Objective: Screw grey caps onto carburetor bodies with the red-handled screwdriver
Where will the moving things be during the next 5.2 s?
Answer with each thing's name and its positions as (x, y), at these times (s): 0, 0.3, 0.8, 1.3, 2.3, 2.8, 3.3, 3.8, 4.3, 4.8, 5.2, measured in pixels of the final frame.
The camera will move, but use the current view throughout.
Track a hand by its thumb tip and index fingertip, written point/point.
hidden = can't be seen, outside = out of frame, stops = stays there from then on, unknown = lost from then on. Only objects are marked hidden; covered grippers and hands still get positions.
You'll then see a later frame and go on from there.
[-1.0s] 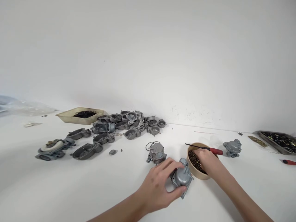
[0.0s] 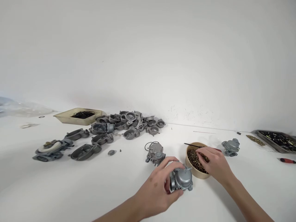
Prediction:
red-handled screwdriver: (205, 147) (205, 147) (205, 147) (205, 147) (205, 147) (205, 147) (205, 147) (206, 148) (219, 146) (201, 158) (199, 157)
left hand: (177, 192)/(183, 174) (182, 192)/(183, 172) (181, 192)/(182, 171) (182, 193)/(184, 170) (182, 193)/(185, 171) (183, 193)/(184, 172) (180, 191)/(185, 170) (170, 177)/(187, 172) (184, 186)/(188, 172) stops
right hand: (200, 153)/(196, 154) (193, 185)/(189, 191) (190, 186)/(185, 190) (192, 186)/(186, 191) (190, 186)/(183, 190) (196, 180)/(188, 171) (196, 175)/(190, 165) (210, 152)/(207, 149) (233, 139)/(231, 141) (212, 151)/(207, 158) (209, 153)/(205, 157)

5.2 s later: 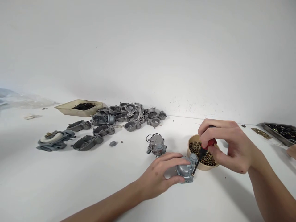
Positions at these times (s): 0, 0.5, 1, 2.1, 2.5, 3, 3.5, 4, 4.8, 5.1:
red-handled screwdriver: (203, 152) (202, 152) (203, 154) (201, 153) (201, 152) (203, 151) (203, 153) (207, 158) stops
right hand: (213, 147)/(209, 152) (211, 147)/(206, 151) (202, 151)/(190, 138) (207, 150)/(194, 137) (209, 148)/(196, 136) (210, 147)/(196, 132) (209, 151)/(198, 139) (213, 147)/(200, 140) (212, 153)/(203, 143) (213, 152)/(205, 152)

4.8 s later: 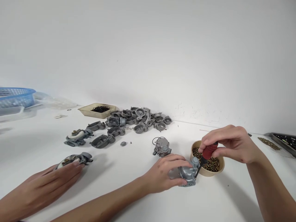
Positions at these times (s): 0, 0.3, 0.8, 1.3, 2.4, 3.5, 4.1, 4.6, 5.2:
red-handled screwdriver: (205, 158) (206, 159) (205, 157) (204, 157) (188, 156) (187, 158) (187, 158) (187, 156) (186, 161)
left hand: (190, 184)/(192, 168) (190, 184)/(192, 167) (191, 189)/(191, 167) (189, 188)/(190, 167) (190, 196)/(187, 167) (190, 194)/(188, 165) stops
right hand: (211, 155)/(203, 144) (212, 153)/(205, 152) (211, 151)/(201, 148) (206, 153)/(202, 152) (193, 151)/(184, 142) (189, 159)/(179, 141) (190, 157)/(181, 132) (187, 159)/(180, 133) (189, 161)/(179, 149)

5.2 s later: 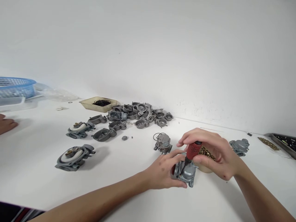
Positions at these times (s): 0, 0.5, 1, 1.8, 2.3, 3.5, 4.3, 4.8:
grey carburetor with domed cap: (185, 172) (185, 172) (185, 172) (186, 171) (186, 170) (264, 160) (255, 148) (254, 150)
red-handled screwdriver: (190, 157) (190, 159) (190, 161) (217, 153) (213, 154) stops
left hand: (188, 188)/(188, 161) (188, 187)/(189, 160) (191, 188)/(187, 160) (186, 188)/(190, 164) (185, 187)/(188, 158) (185, 183)/(179, 169) (168, 141)/(170, 140) (165, 154)/(171, 140)
right hand: (192, 157)/(183, 145) (192, 162)/(183, 151) (189, 163)/(187, 159) (220, 156)/(228, 167) (209, 176)/(205, 171) (259, 156)/(280, 145) (248, 146)/(255, 144) (252, 146)/(256, 145)

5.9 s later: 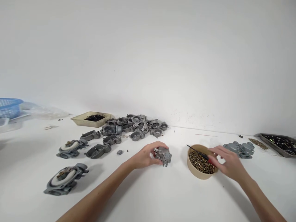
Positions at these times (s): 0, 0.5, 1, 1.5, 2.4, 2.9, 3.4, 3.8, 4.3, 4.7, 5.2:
grey carburetor with domed cap: (163, 155) (171, 161) (175, 166) stops
red-handled screwdriver: (206, 157) (204, 150) (200, 151) (202, 150) (200, 153) (200, 153) (200, 153) (200, 153) (201, 158) (207, 146) (210, 152)
left hand: (163, 162)/(167, 150) (171, 166)/(174, 154) (175, 172)/(179, 159) (171, 167)/(180, 163) (178, 173)/(176, 166) (178, 171)/(180, 162) (178, 169)/(182, 159) stops
right hand: (213, 154)/(209, 150) (205, 151)/(201, 148) (201, 158)/(199, 162) (204, 160)/(202, 166) (188, 163)/(184, 165) (186, 165)/(184, 168) (186, 163)/(184, 167) (186, 165)/(183, 168) (200, 151)/(201, 151) (205, 148)/(204, 147) (208, 152)/(206, 152)

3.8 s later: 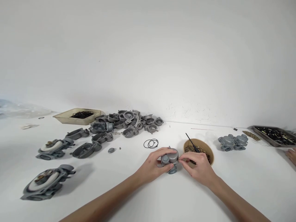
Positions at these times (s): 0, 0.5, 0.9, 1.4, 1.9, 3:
red-handled screwdriver: (196, 148) (197, 152) (202, 140) (205, 146) (208, 147) (208, 147)
left hand: (173, 164)/(177, 153) (172, 165)/(176, 154) (171, 165)/(176, 154) (171, 164)/(176, 154) (167, 161)/(175, 156) (173, 175)/(169, 164)
right hand: (181, 160)/(179, 163) (195, 146)/(196, 145) (201, 142)/(199, 141) (204, 146)/(202, 146) (198, 150)/(193, 155) (198, 151)/(191, 156)

